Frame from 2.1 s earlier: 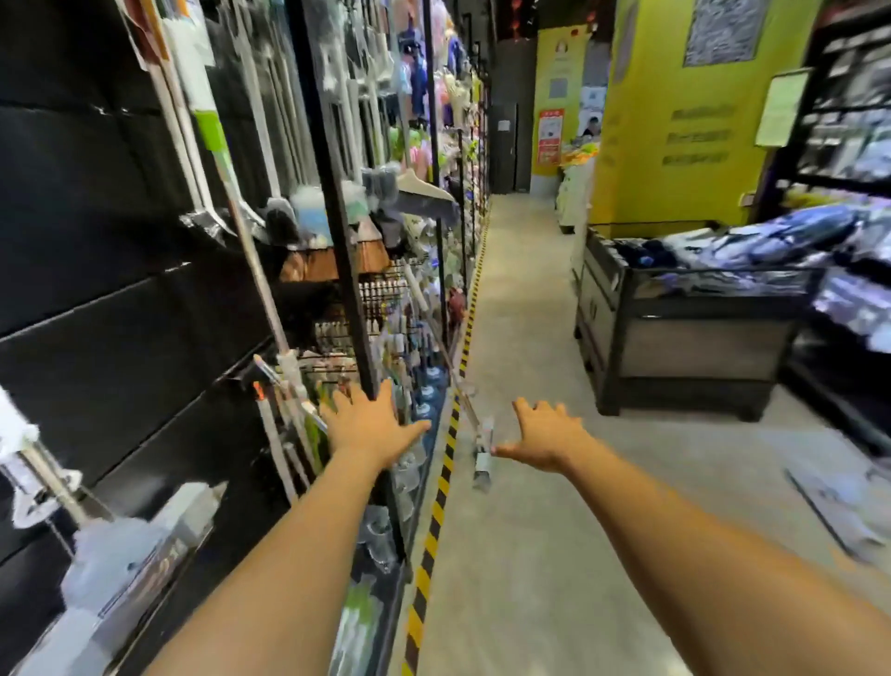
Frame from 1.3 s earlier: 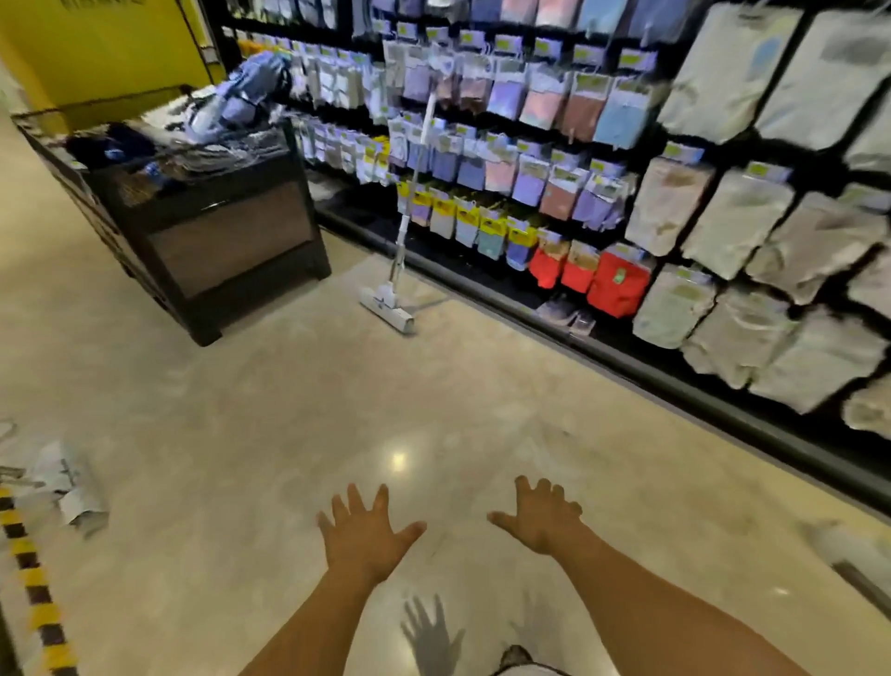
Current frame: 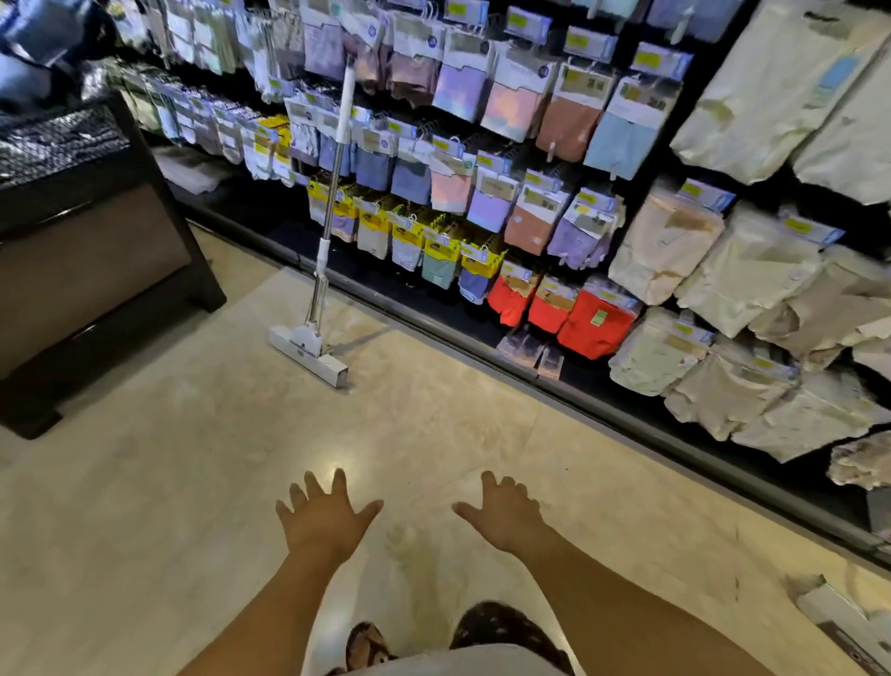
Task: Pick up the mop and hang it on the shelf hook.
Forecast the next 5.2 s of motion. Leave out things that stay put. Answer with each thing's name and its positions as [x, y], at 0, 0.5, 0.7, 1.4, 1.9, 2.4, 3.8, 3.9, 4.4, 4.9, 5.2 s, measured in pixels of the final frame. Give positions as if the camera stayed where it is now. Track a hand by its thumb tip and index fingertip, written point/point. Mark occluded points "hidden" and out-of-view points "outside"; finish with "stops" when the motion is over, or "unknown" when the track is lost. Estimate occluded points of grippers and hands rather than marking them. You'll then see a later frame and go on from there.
white sponge mop with steel pole: [329, 226] [329, 226] [329, 226] [329, 226] [329, 226] [347, 223] [285, 231] [275, 227] [202, 283] [118, 516] outside
left hand: [380, 494]/[336, 464] [315, 348]/[280, 339] [312, 282]/[279, 275] [297, 185]/[277, 181] [304, 122]/[296, 124] [348, 106]/[346, 117] [266, 105]/[267, 108] [253, 86]/[256, 97] [144, 133]/[142, 137] outside outside
right hand: [455, 502]/[486, 481] [394, 342]/[420, 337] [378, 280]/[401, 278] [343, 174]/[367, 184] [331, 95]/[351, 105] [346, 89]/[345, 90] [253, 77]/[263, 76] [236, 69]/[243, 68] [93, 80]/[89, 81] outside outside

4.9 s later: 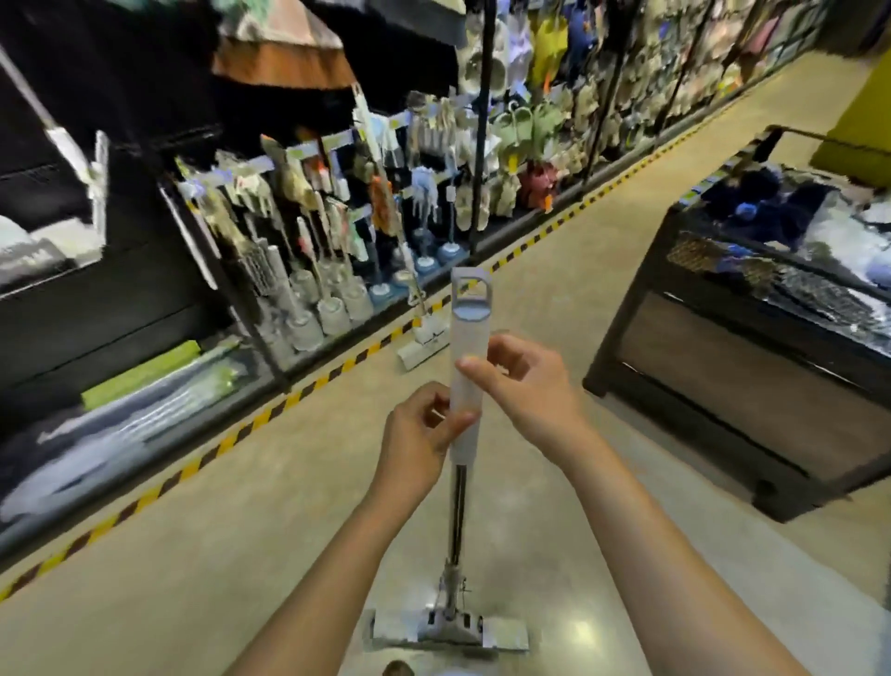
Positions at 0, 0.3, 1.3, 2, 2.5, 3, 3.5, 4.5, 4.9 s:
white sponge mop with steel pole: [461, 481] [265, 489] outside outside outside outside outside outside outside
left hand: [484, 404]/[465, 413] [212, 423]/[224, 419] outside outside outside outside outside outside outside
right hand: [455, 362]/[459, 363] [158, 390]/[148, 381] outside outside outside outside outside outside outside

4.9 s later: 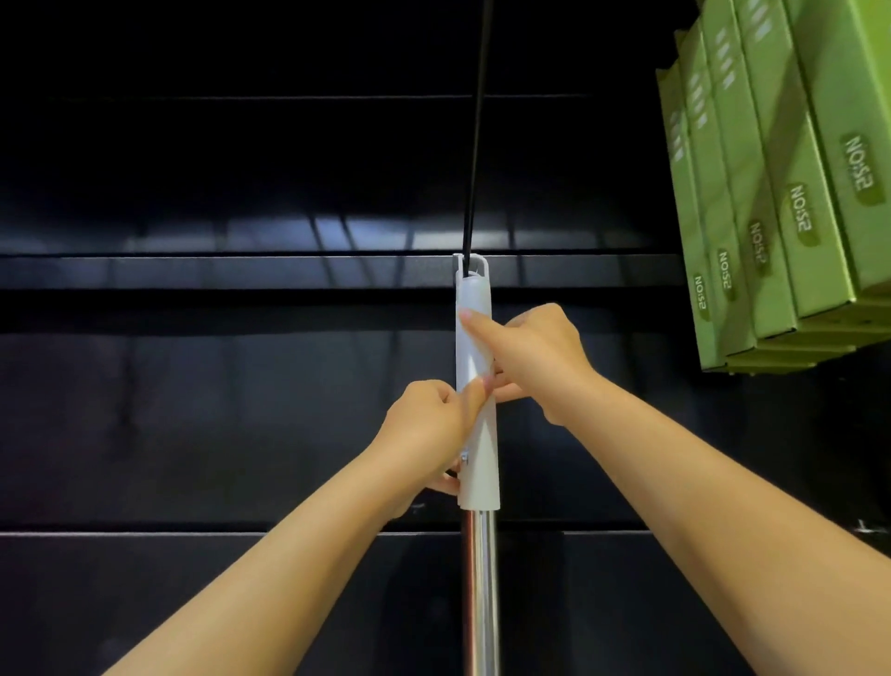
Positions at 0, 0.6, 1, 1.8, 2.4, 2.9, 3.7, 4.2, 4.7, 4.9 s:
white sponge mop with steel pole: [480, 544] [489, 595] [489, 595] [489, 595] hidden hidden hidden hidden hidden hidden
left hand: [489, 370]/[475, 413] [439, 491]/[373, 451] outside unknown
right hand: [461, 315]/[488, 351] [455, 382]/[505, 355] [201, 629]/[321, 484] unknown

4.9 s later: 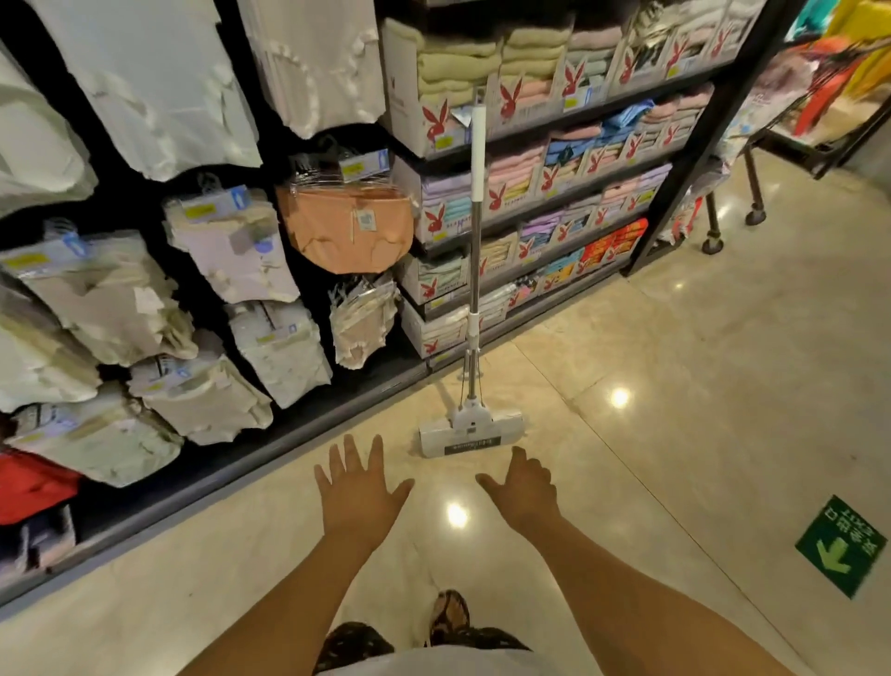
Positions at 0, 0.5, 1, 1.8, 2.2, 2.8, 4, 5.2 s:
white sponge mop with steel pole: [475, 279] [475, 279] [475, 279] [460, 293] [476, 305] [495, 317] outside hidden
left hand: [410, 472]/[374, 431] [394, 319]/[371, 294] [450, 225]/[430, 221] [494, 176]/[496, 181] [512, 182]/[498, 188] [510, 210]/[517, 195] outside unknown
right hand: [478, 472]/[516, 449] [455, 355]/[485, 350] [482, 297]/[507, 298] [518, 153]/[523, 153] [503, 157]/[498, 153] [505, 159]/[510, 149] unknown

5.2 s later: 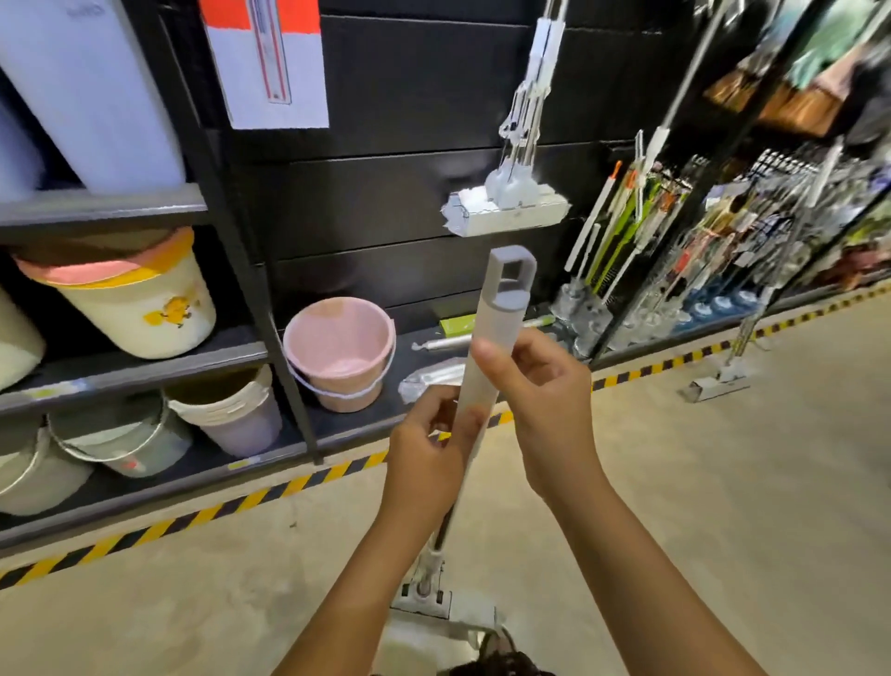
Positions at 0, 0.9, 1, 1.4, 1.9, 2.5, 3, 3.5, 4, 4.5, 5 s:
white sponge mop with steel pole: [461, 474] [633, 104] [650, 51] outside outside outside outside outside outside outside outside
left hand: [481, 402]/[487, 399] [669, 1]/[656, 36] outside outside outside outside outside outside outside outside outside
right hand: [471, 346]/[473, 343] outside outside outside outside outside outside outside outside outside outside

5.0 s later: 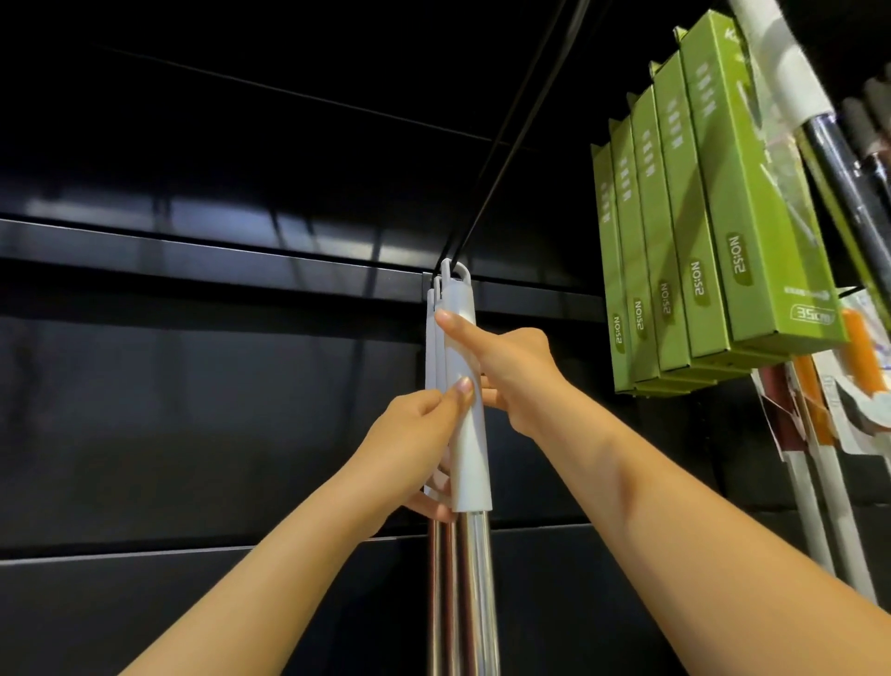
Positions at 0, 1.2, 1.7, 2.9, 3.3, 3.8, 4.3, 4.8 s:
white sponge mop with steel pole: [475, 544] outside hidden hidden hidden hidden hidden hidden

